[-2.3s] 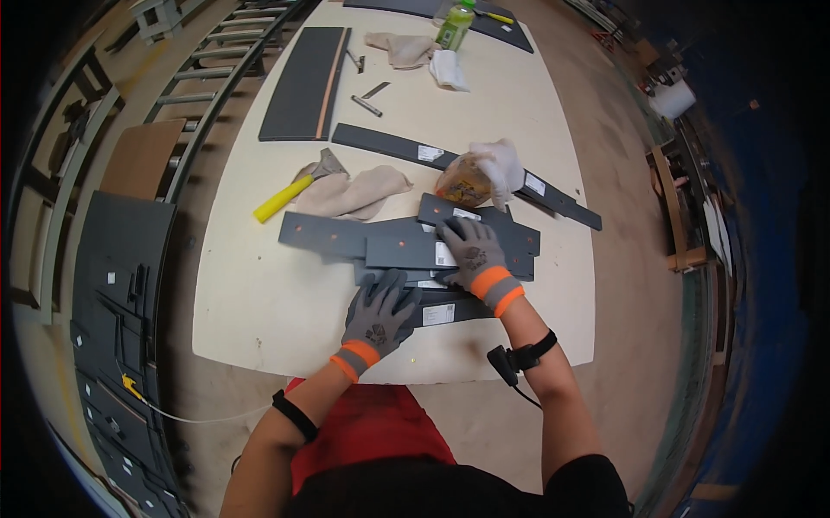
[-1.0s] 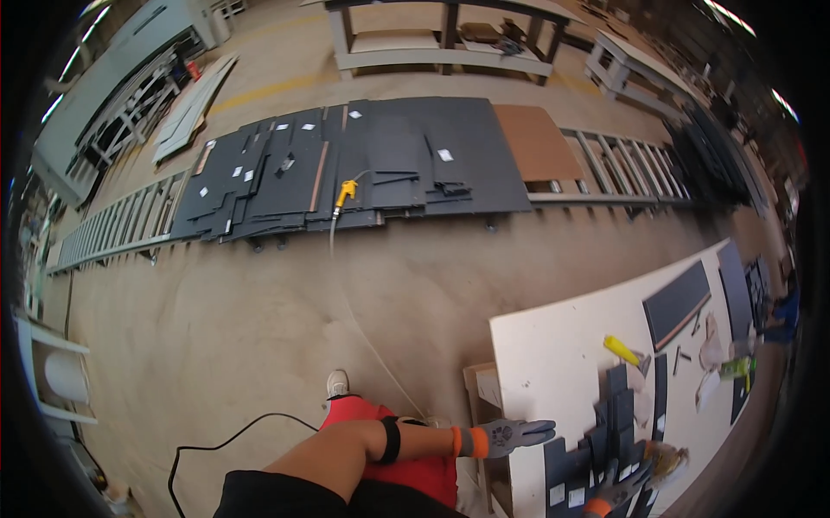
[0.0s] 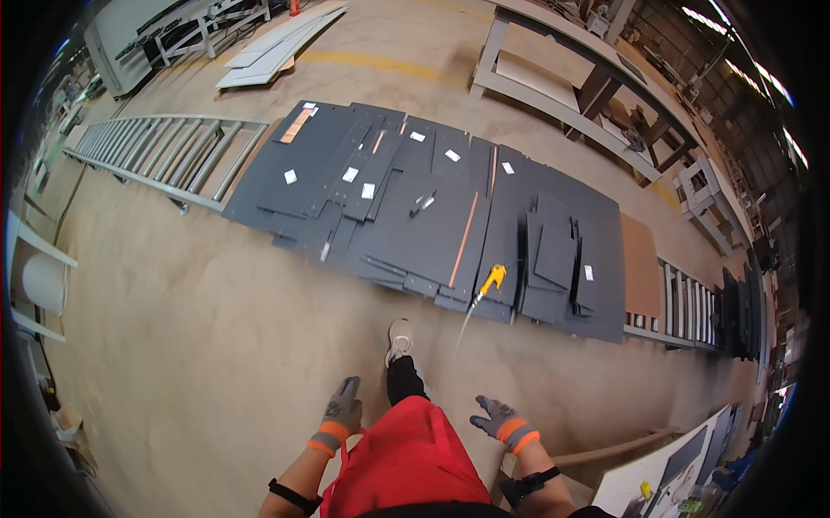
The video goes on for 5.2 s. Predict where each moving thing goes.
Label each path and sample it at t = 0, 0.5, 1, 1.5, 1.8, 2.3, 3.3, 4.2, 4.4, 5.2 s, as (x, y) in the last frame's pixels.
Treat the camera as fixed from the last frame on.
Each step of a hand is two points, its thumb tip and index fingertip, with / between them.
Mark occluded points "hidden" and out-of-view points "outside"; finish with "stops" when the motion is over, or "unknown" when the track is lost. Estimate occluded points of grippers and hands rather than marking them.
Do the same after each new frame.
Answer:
long dark grey drilled strip: (353, 166) (353, 166) (353, 166) (333, 160) (325, 162) (325, 175) (317, 171) (317, 170) (311, 170) (348, 175)
medium dark grey strip: (370, 194) (370, 194) (370, 194) (370, 194) (383, 192) (379, 167) (326, 189) (325, 183) (315, 192) (359, 188)
short dark grey strip with four holes: hidden hidden hidden (359, 195) (359, 195) (359, 195) (363, 196) (309, 215) (301, 220) (312, 226)
small dark grey piece: (423, 203) (423, 203) (423, 203) (423, 203) (423, 203) (423, 203) (423, 203) (423, 203) (423, 203) (370, 218)
left hand: (357, 401)/(357, 379) (333, 267)/(319, 253) (338, 216)/(321, 200) (312, 195)/(316, 184) (308, 188)/(317, 193) (312, 197)/(319, 204) (304, 211)/(308, 213) (299, 213)/(308, 219) (297, 218)/(301, 222) (301, 225)/(307, 225)
right hand: (471, 418)/(480, 398) (402, 264)/(408, 248) (351, 214)/(382, 204) (353, 228)/(386, 212) (358, 230)/(393, 217) (375, 204)/(390, 197) (347, 202)/(383, 196) (313, 222)/(329, 219) (344, 213)/(360, 207) (354, 239)/(354, 232)

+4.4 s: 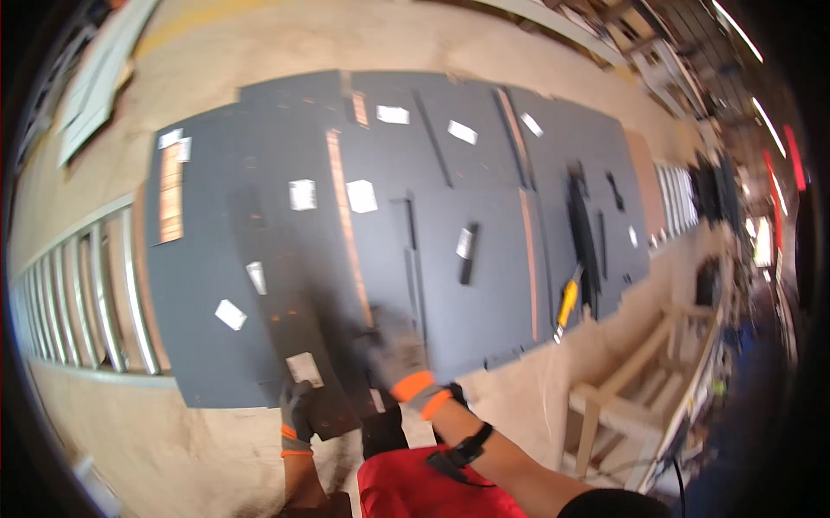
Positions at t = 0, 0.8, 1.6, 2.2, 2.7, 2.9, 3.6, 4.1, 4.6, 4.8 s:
long dark grey drilled strip: (255, 278) (368, 315) (643, 489) (637, 516) (650, 494) (646, 491) (651, 477) stops
medium dark grey strip: (292, 317) (409, 335) (626, 510) outside (648, 497) (646, 495) (658, 475) stops
short dark grey strip with four holes: (303, 368) (380, 437) outside outside (651, 484) (650, 483) (668, 460) stops
small dark grey piece: (468, 254) (469, 390) hidden hidden hidden hidden hidden (667, 470) stops
left hand: (305, 383)/(308, 375) (379, 463)/(368, 435) outside (626, 517)/(635, 500) (641, 488)/(656, 476) (641, 484)/(653, 476) (652, 468)/(663, 459) (657, 469)/(665, 462) (655, 476)/(663, 466) (636, 481)/(643, 471)
right hand: (374, 343)/(386, 313) (460, 423)/(442, 403) outside outside/(617, 515) (647, 483)/(645, 477) (645, 482)/(643, 477) (661, 470)/(650, 471) (649, 477)/(643, 478) (652, 475)/(645, 476) (657, 478)/(650, 479)

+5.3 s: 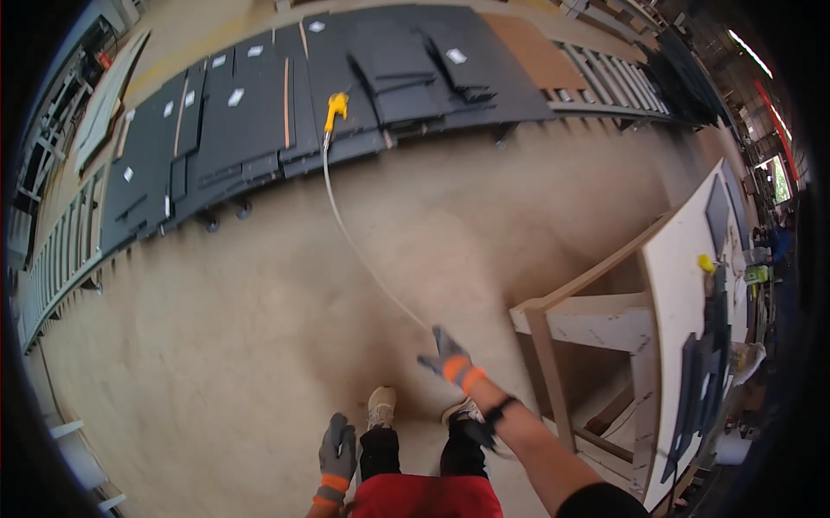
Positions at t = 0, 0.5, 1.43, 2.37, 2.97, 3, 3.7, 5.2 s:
yellow air blow gun: (336, 109) (332, 150) (726, 435) (762, 365) (732, 365) (730, 363) (749, 369) (725, 444)
white cloth: (738, 295) (738, 295) (738, 295) (738, 295) (732, 287) (731, 285) (731, 268) (734, 274)
long narrow dark grey labelled strip: (731, 345) (731, 345) (731, 345) (731, 345) (731, 345) (731, 345) (731, 345) (721, 361)
left hand: (352, 435)/(339, 418) (281, 360)/(314, 352) unknown
right hand: (427, 355)/(443, 327) (365, 402)/(355, 391) unknown

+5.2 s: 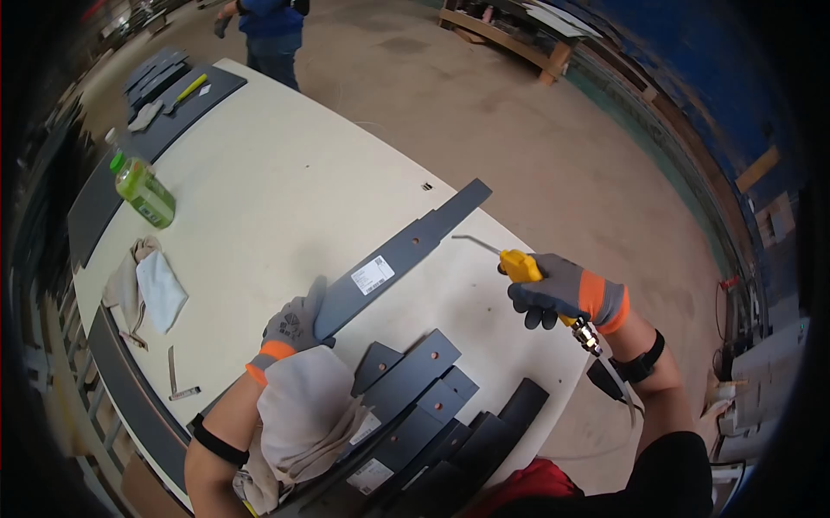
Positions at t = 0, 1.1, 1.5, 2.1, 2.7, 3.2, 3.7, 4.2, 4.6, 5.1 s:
yellow air blow gun: (524, 269) (467, 298) (494, 286) (476, 255) (488, 250) (547, 310) (551, 472) (552, 475) (517, 487) outside
long narrow dark grey labelled strip: (318, 334) (266, 294) (277, 264) (279, 256) (275, 256) (267, 262) stops
short dark grey labelled strip: (372, 276) (342, 207) (341, 179) (325, 184) (324, 187) (316, 193) stops
left hand: (330, 342)/(317, 280) (312, 256)/(308, 204) (316, 239)/(303, 191) (315, 242)/(287, 201) (291, 248)/(275, 225) (248, 280)/(225, 236) (261, 403)/(235, 352) (218, 413)/(196, 364) (145, 429)/(131, 397) (165, 474)/(145, 449)
right hand: (514, 297)/(512, 291) (474, 327)/(445, 308) (491, 307)/(472, 287) (473, 279)/(457, 269) (481, 281)/(463, 270) (546, 333)/(528, 318) (555, 498)/(529, 481) (562, 493)/(532, 479) (526, 512)/(506, 493) outside/(467, 516)

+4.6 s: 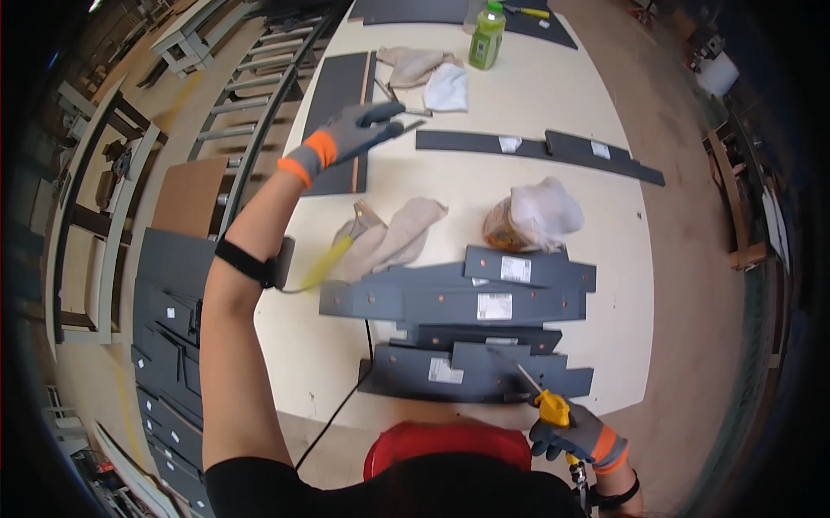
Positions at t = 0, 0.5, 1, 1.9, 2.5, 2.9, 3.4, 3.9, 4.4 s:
yellow air blow gun: (554, 409) (532, 415) (525, 417) (507, 414) (492, 390) hidden hidden hidden hidden
left hand: (398, 130)/(398, 111) (351, 165)/(353, 140) (333, 83)/(332, 61) (350, 162)/(355, 127) (343, 292)/(347, 291) (365, 323)/(367, 309) (442, 389)/(433, 360) stops
right hand: (543, 432)/(535, 414) (523, 418)/(522, 391) (512, 439)/(507, 415) (494, 435)/(491, 412) (490, 389)/(485, 366) (487, 409)/(478, 384) (478, 423)/(470, 401) (474, 415)/(464, 396) (480, 415)/(469, 397)

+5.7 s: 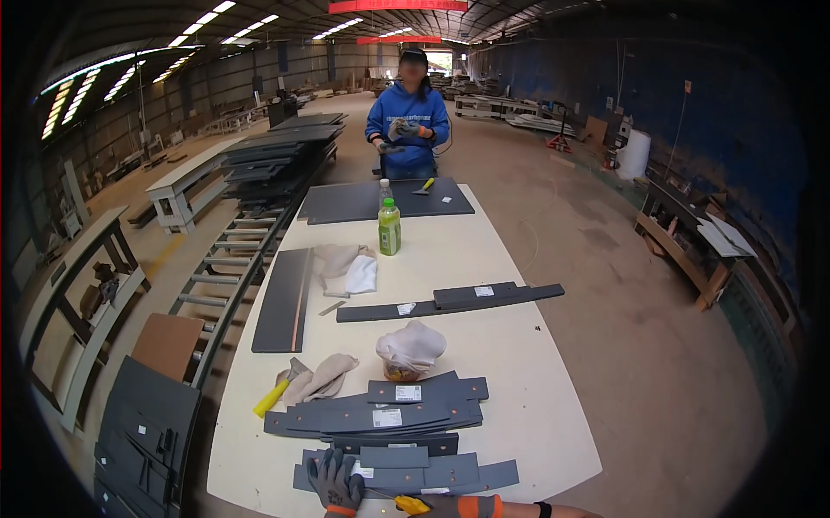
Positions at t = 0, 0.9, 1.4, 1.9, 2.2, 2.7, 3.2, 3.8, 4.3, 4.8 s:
yellow air blow gun: (412, 505) (415, 504) (424, 503) (426, 502) (422, 501) (309, 489) outside outside outside hidden
left hand: (360, 476)/(351, 461) (349, 475)/(347, 463) (92, 315)/(113, 293) (120, 159)/(129, 163) (51, 191)/(62, 167) unknown
right hand: outside outside/(404, 506) outside/(414, 507) outside/(414, 507) (423, 514)/(413, 503) (313, 507)/(296, 496) outside (287, 512)/(266, 505) outside (325, 515)/(306, 498)

